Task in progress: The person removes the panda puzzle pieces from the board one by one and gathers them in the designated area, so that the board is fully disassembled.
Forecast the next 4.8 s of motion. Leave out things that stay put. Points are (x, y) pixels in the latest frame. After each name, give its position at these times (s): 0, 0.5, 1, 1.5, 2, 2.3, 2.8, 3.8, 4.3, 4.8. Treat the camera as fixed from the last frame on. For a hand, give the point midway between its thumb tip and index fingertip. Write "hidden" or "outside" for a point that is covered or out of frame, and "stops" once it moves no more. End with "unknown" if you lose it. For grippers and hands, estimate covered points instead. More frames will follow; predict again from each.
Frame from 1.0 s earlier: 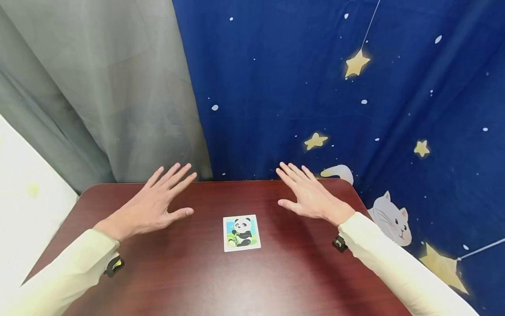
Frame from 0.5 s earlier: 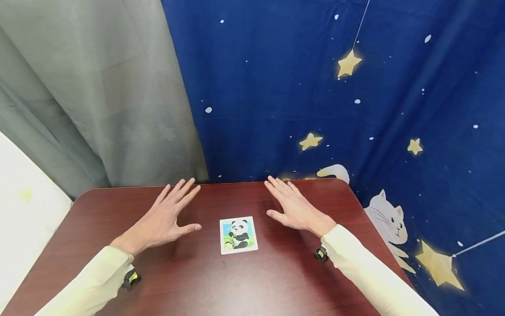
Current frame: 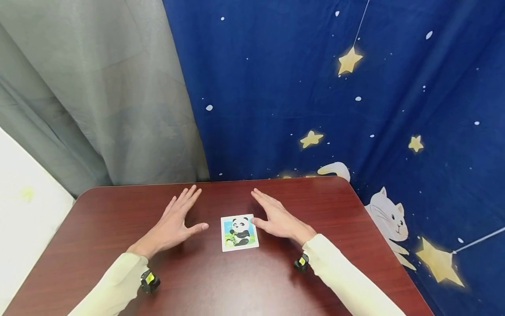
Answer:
left hand: (200, 208) (211, 219) (222, 230) (224, 232) unknown
right hand: (247, 206) (236, 215) (228, 227) (226, 227) (225, 224) stops

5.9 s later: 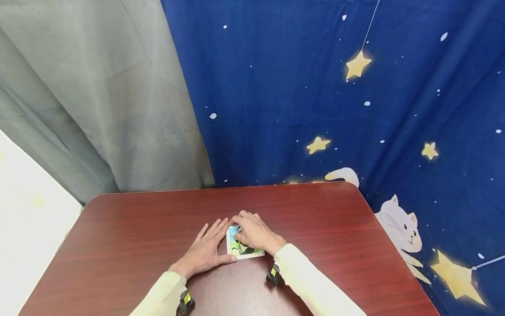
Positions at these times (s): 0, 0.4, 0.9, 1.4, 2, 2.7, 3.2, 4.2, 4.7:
light blue corner puzzle piece: (234, 230) (234, 230) (233, 229) (233, 228) (232, 229) (243, 225) (261, 221) (269, 222) (269, 221)
right hand: (227, 231) (226, 231) (226, 230) (226, 231) (226, 231) (238, 224) (256, 220) (265, 220) (265, 219)

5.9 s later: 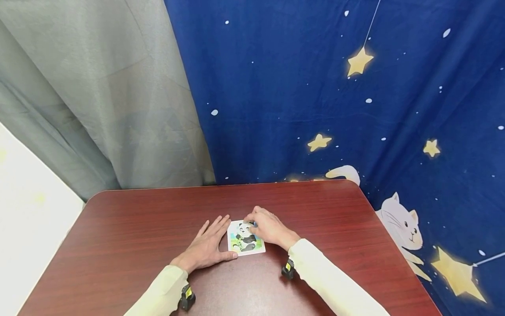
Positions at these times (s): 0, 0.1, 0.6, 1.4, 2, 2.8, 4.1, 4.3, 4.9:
white panda-face puzzle piece: (244, 226) (244, 226) (244, 226) (243, 226) (244, 227) (254, 221) (285, 217) stops
right hand: (241, 227) (241, 227) (238, 229) (238, 228) (239, 231) (249, 222) (282, 218) stops

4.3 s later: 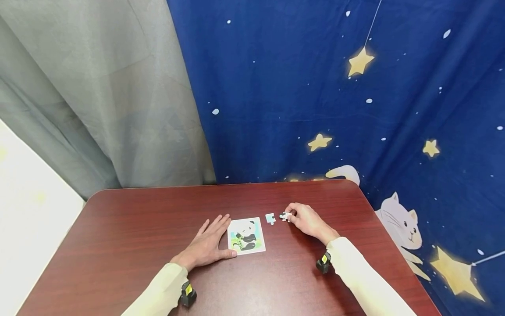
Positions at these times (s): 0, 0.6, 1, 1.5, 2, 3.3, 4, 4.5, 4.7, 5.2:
right hand: (282, 217) (280, 215) (279, 213) (269, 215) (255, 221) (247, 228) stops

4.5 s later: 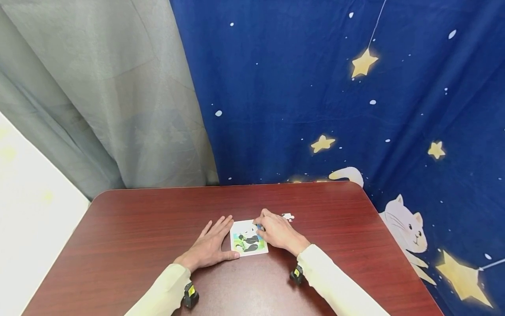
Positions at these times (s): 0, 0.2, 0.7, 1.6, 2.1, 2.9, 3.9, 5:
blue and white panda-ear corner puzzle piece: (258, 226) (258, 226) (258, 224) (259, 226) (268, 226) (294, 219) (300, 217) hidden
right hand: (250, 229) (250, 228) (250, 227) (253, 227) (263, 225) (290, 217) (297, 217) (282, 216)

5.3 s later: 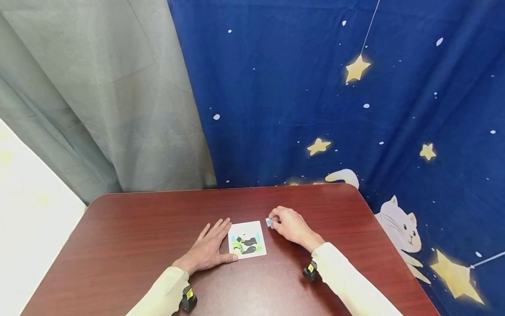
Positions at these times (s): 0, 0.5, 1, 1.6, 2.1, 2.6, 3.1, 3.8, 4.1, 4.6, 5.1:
blue and green edge puzzle piece: (236, 241) (236, 241) (236, 241) (236, 241) (236, 241) (235, 239) (236, 240) (235, 235) (238, 238) (251, 244) (270, 243)
right hand: (266, 223) (244, 234) (234, 240) (233, 242) (234, 242) (234, 241) (234, 244) (232, 238) (233, 240) (251, 247) (267, 243)

